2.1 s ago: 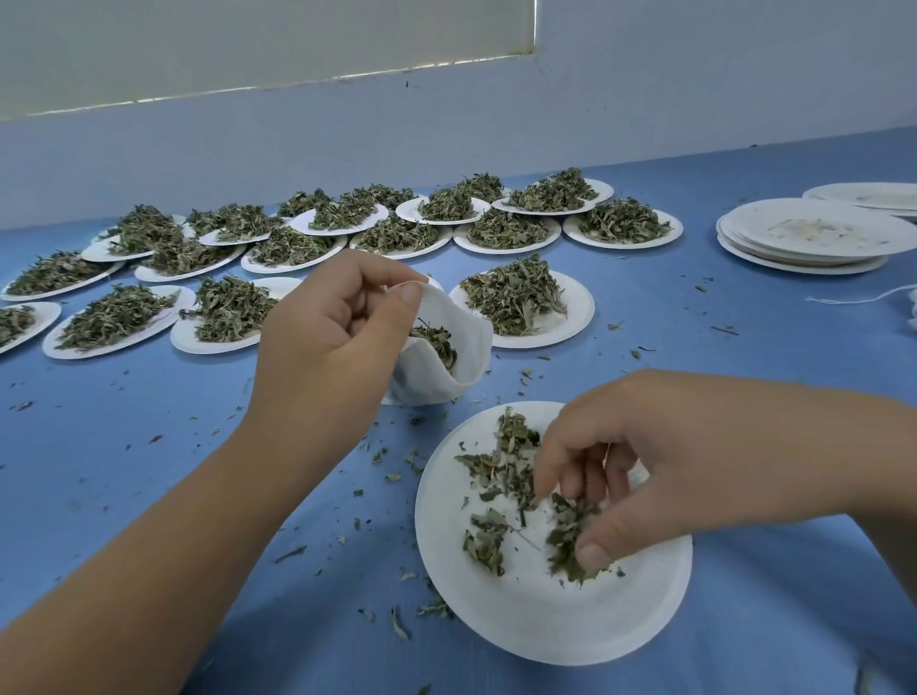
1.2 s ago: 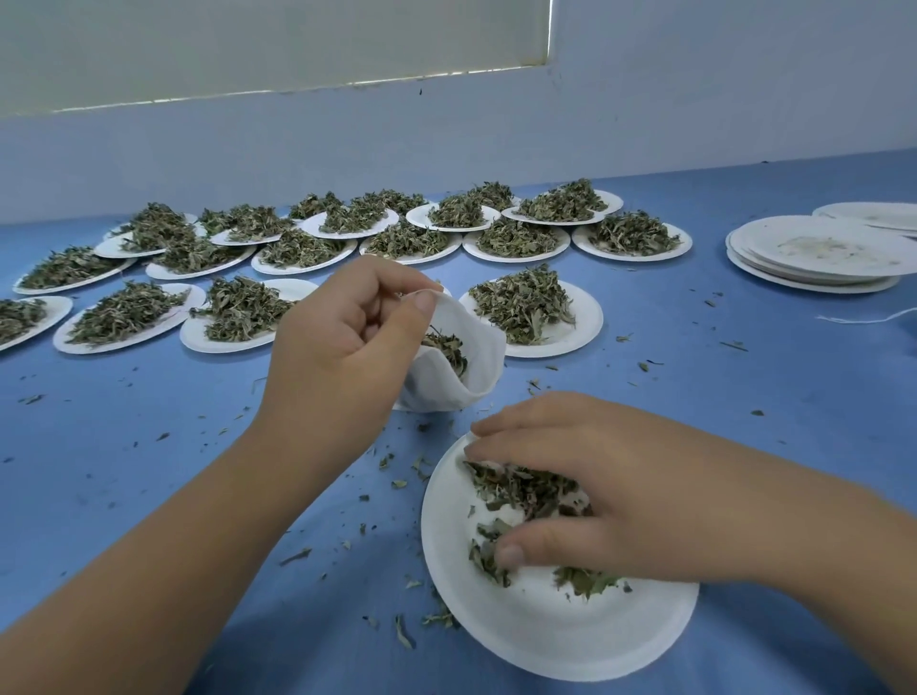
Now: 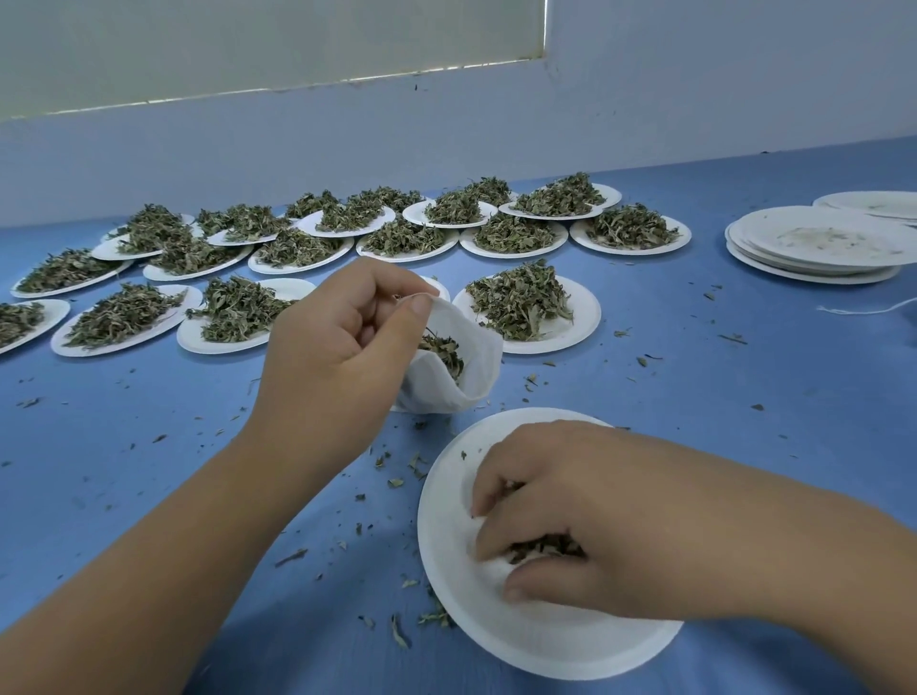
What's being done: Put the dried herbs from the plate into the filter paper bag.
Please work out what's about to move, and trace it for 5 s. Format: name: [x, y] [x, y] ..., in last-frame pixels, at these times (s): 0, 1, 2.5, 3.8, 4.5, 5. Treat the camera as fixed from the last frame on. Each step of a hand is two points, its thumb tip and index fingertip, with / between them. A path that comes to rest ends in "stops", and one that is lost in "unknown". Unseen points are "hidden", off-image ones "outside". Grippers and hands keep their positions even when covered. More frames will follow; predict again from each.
white filter paper bag: [449, 358] [447, 354] [490, 401] [507, 421] [498, 381] [550, 420]
clump of dried herbs: [545, 539] [555, 509] [535, 405] [529, 392] [502, 377] [488, 368]
left hand: [420, 299]/[441, 301] [413, 295]/[430, 294] [478, 341]/[489, 348] [508, 359]/[524, 373] [482, 323]/[498, 335] [547, 368]/[562, 381]
right hand: [484, 587]/[457, 564] [561, 598]/[483, 439] [505, 429]/[472, 406] [513, 417]/[503, 393] [534, 367]/[540, 344] [507, 410]/[527, 401]

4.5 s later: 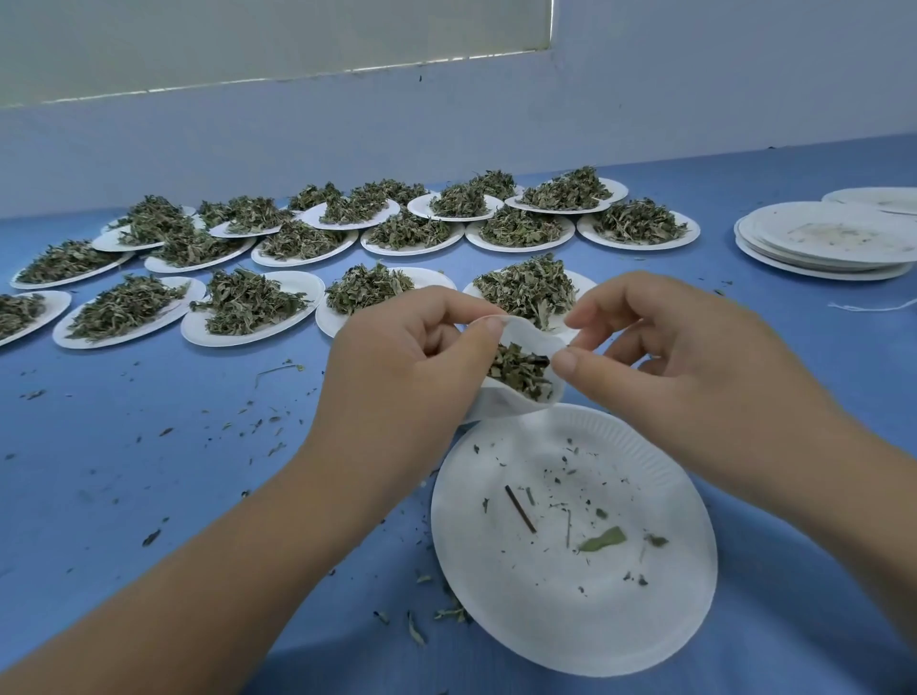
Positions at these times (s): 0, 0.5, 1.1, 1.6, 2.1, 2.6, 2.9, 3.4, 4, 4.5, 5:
white filter paper bag: [516, 375] [568, 414] [481, 365] [486, 367] [486, 367] [484, 367] [486, 368] [488, 367] [484, 364] [472, 352] [471, 352]
clump of dried herbs: [519, 371] [505, 362] [489, 351] [492, 353] [492, 353] [492, 352] [493, 354] [495, 353] [490, 348] [476, 343] [474, 345]
left hand: [499, 316]/[516, 328] [567, 362]/[584, 376] [460, 290]/[480, 297] [463, 296]/[482, 300] [464, 292]/[485, 297] [462, 293]/[483, 299] [464, 293]/[485, 298] [464, 293]/[484, 297] [458, 289]/[478, 291] [444, 277]/[467, 275] [443, 282]/[461, 281]
right hand: [554, 361]/[560, 337] [522, 405]/[541, 396] [603, 546]/[545, 442] [594, 539]/[575, 506] [600, 513]/[574, 499] [653, 516]/[609, 507] [649, 532]/[623, 524] [660, 535]/[593, 514] [593, 542]/[575, 539] [509, 480]/[513, 493] [493, 518]/[501, 492]

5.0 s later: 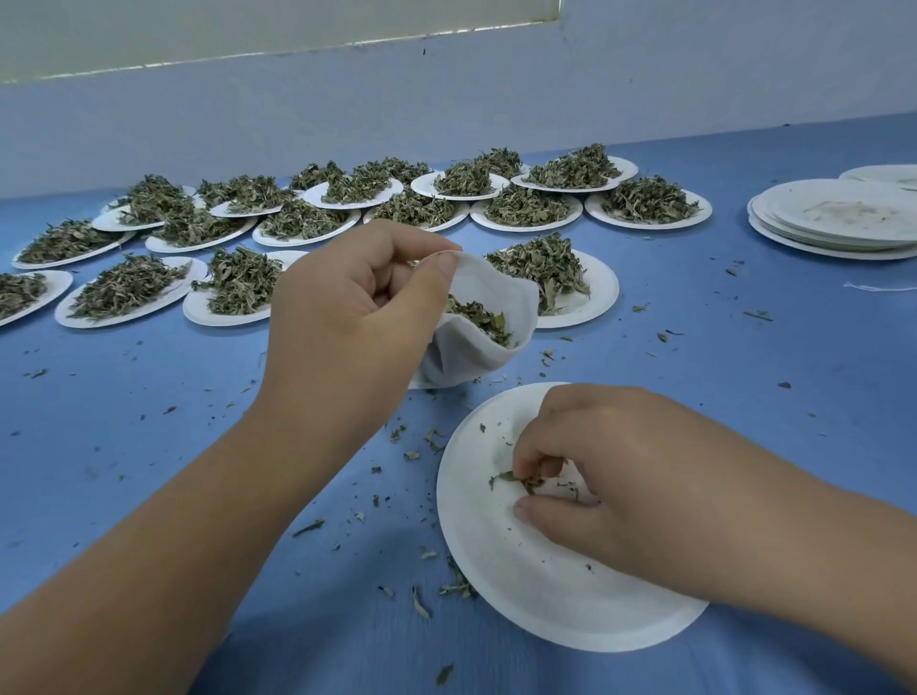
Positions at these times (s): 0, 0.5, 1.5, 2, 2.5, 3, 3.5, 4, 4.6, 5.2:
white filter paper bag: [477, 327] [479, 325] [483, 326] [529, 361] [527, 375] [474, 336] [484, 338] [485, 339] [502, 347] [481, 332]
clump of dried herbs: [480, 320] [480, 319] [485, 322] [529, 361] [506, 341] [486, 324] [495, 330] [496, 331] [507, 341] [473, 315]
left hand: [448, 254]/[467, 252] [447, 253]/[470, 255] [450, 256]/[474, 256] [511, 297]/[533, 304] [527, 306]/[554, 317] [449, 259]/[468, 263] [461, 263]/[480, 265] [458, 264]/[476, 269] [473, 275]/[493, 282] [461, 253]/[479, 269]
right hand: [498, 494]/[506, 470] [502, 480]/[516, 483] [556, 469]/[527, 466] [571, 373]/[556, 361] [576, 403]/[567, 421] [553, 435]/[558, 451] [525, 466]/[516, 487] [516, 460]/[519, 484] [568, 418]/[564, 425] [471, 346]/[461, 289]

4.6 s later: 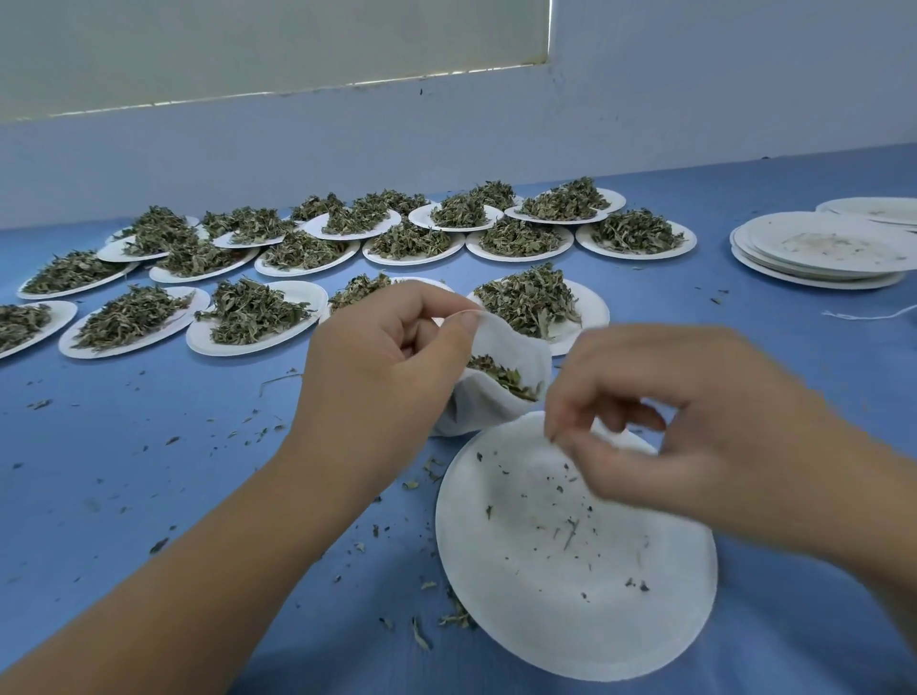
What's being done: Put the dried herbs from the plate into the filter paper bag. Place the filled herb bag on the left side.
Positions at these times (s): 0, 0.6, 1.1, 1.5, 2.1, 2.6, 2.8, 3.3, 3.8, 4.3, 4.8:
white filter paper bag: [497, 381] [440, 360] [382, 348] [433, 359] [455, 349] [405, 340] [394, 334] [348, 306] hidden hidden outside
clump of dried herbs: [502, 375] [470, 352] hidden hidden hidden hidden hidden hidden hidden hidden hidden
left hand: [469, 313]/[488, 321] [458, 294]/[474, 309] [431, 295]/[448, 305] [461, 315]/[472, 328] [491, 329]/[503, 343] [469, 319]/[487, 331] [498, 342]/[512, 350] [411, 295]/[426, 304] [111, 378]/[186, 306] outside outside
right hand: [560, 451]/[556, 458] [468, 381]/[458, 326] [415, 333]/[409, 340] [475, 398]/[447, 363] [469, 353]/[476, 364] [438, 355]/[424, 368] [484, 368]/[479, 381] [418, 412]/[382, 287] [342, 370]/[351, 412] outside outside

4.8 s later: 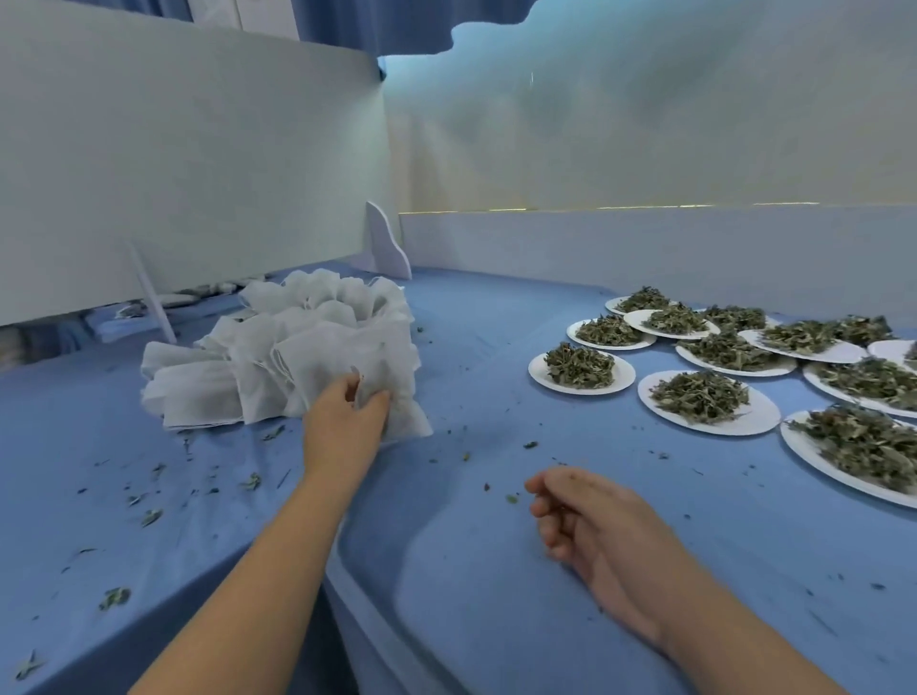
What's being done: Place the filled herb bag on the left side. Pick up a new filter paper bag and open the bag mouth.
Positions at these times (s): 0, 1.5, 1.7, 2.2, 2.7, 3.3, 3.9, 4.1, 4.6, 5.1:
white filter paper bag: [355, 370] [484, 395] hidden hidden hidden hidden hidden hidden hidden hidden
left hand: [384, 392]/[370, 404] outside outside outside unknown
right hand: [541, 482]/[524, 494] outside outside unknown

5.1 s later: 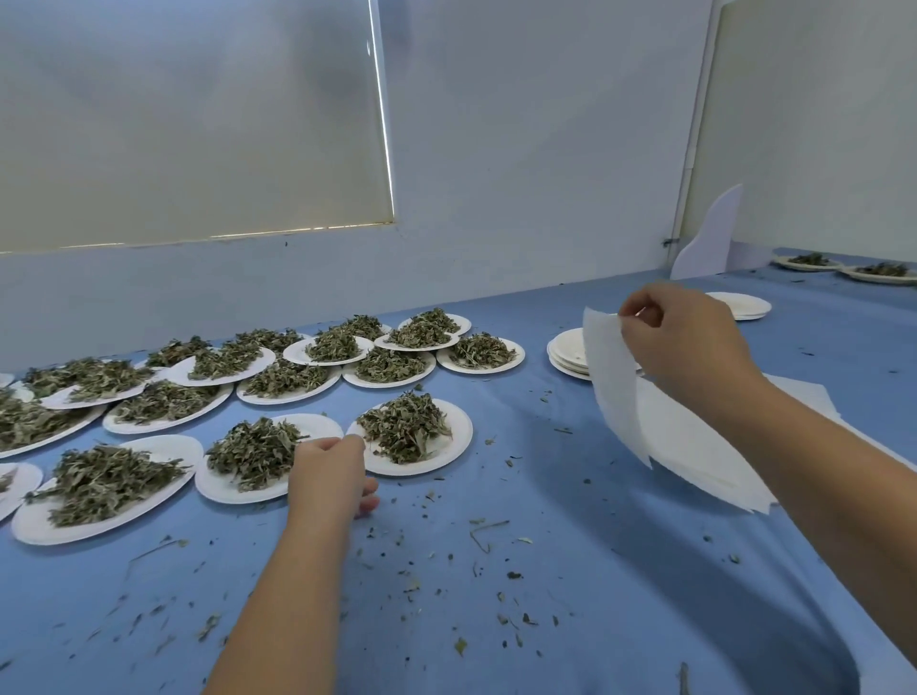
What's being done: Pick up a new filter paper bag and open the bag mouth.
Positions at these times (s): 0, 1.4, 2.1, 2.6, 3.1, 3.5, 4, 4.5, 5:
white filter paper bag: [616, 380] [565, 418] [559, 432] [551, 428] [472, 410] [399, 445] [402, 451] [414, 437] [402, 444]
paper plate heaped with dried herbs: [410, 431] [421, 425] [452, 578] stops
left hand: [355, 440]/[348, 436] [377, 443]/[375, 448] [357, 578]/[370, 582] [336, 510]/[333, 535] [360, 443]/[358, 433] [385, 457]/[379, 438] [395, 462]/[386, 474] [421, 466]/[406, 483] [380, 460]/[387, 456]
right hand: [632, 311]/[619, 315] [575, 373]/[571, 374] [576, 395]/[562, 390] [559, 397]/[546, 381] [487, 384]/[479, 377] [421, 426]/[410, 411] [402, 453]/[428, 432] [417, 452]/[411, 421] [420, 458]/[416, 427]

